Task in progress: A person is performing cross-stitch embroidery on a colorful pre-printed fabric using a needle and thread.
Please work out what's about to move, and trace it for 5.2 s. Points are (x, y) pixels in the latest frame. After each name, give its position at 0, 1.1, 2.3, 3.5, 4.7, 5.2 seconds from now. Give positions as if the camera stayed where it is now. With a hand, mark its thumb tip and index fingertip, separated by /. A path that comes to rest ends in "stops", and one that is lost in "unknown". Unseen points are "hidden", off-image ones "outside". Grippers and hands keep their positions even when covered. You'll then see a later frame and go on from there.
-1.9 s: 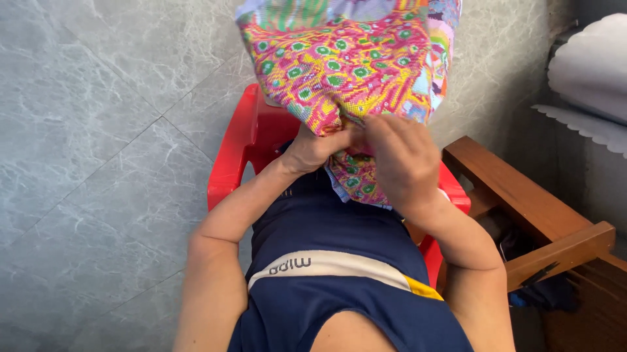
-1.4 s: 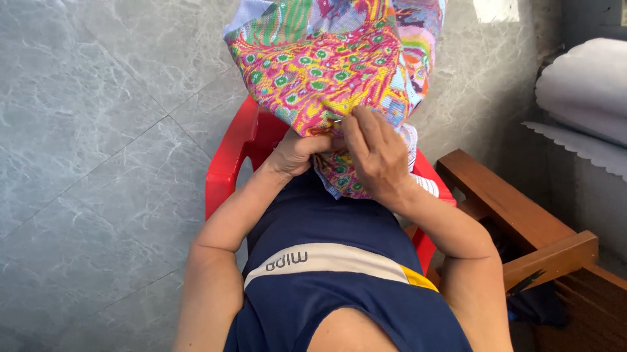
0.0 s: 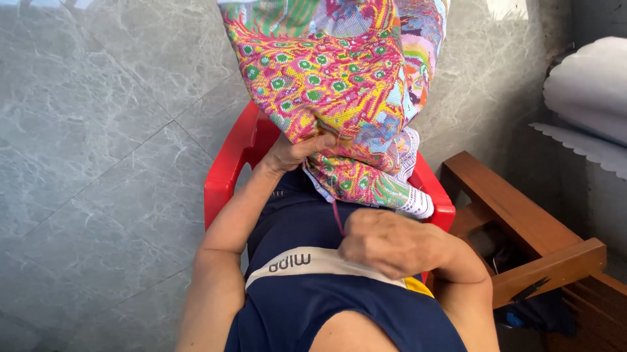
colorful cross-stitch fabric: (338, 88) (328, 91) (324, 92) (321, 91) (334, 94) (326, 93)
needle with pink thread: (342, 233) (348, 136) (346, 134) hidden hidden (343, 131)
left hand: (337, 141)/(338, 111) (337, 135)/(337, 113) (334, 139)/(331, 113) (346, 149)/(345, 125) (341, 132)/(334, 103) (335, 133)/(330, 105)
right hand: (371, 263)/(363, 263) (361, 133)/(353, 132) (360, 130)/(351, 132) (347, 137)/(340, 133) (393, 201)/(383, 209) (355, 131)/(348, 131)

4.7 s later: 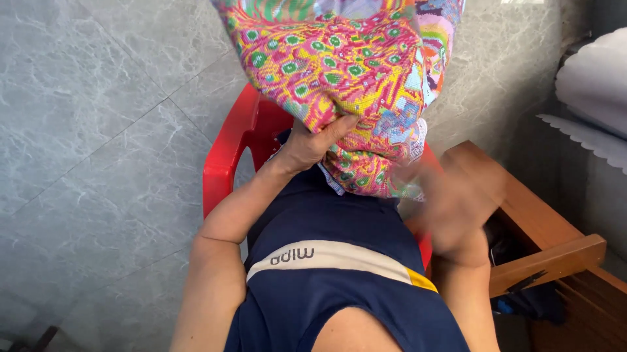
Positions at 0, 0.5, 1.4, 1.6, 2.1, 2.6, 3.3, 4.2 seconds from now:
needle with pink thread: hidden (357, 120) (354, 123) (355, 124) (364, 121) hidden hidden (358, 135)
left hand: (353, 121)/(348, 88) (348, 122)/(343, 90) (345, 127)/(338, 94) (344, 125)/(344, 98) (352, 139)/(353, 107) (343, 132)/(339, 103) (347, 128)/(345, 95) (348, 133)/(354, 113)
right hand: (410, 198)/(398, 206) (370, 121)/(363, 120) (373, 120)/(360, 124) (369, 118)/(362, 123) (367, 120)/(365, 116) (341, 156)/(338, 157) (374, 179)/(367, 180) (373, 135)/(366, 136)

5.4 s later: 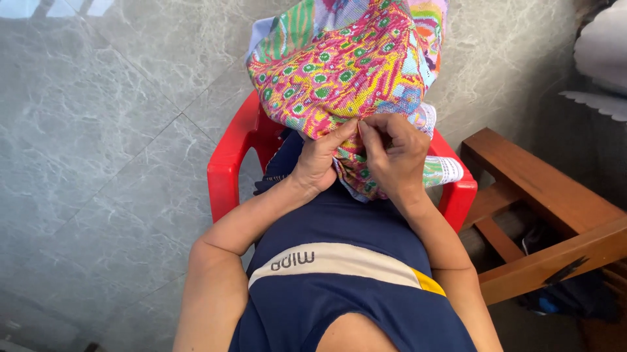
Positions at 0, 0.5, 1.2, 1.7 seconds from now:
colorful cross-stitch fabric: (353, 83) (362, 83) (349, 88) (350, 97)
needle with pink thread: (359, 120) (366, 120) (376, 129) (346, 124)
left hand: (359, 124)/(353, 103) (363, 119)/(348, 97) (362, 129)/(343, 101) (352, 133)/(327, 107)
right hand: (367, 122)/(366, 124) (371, 123)/(368, 128) (376, 132)/(387, 120) (349, 126)/(362, 114)

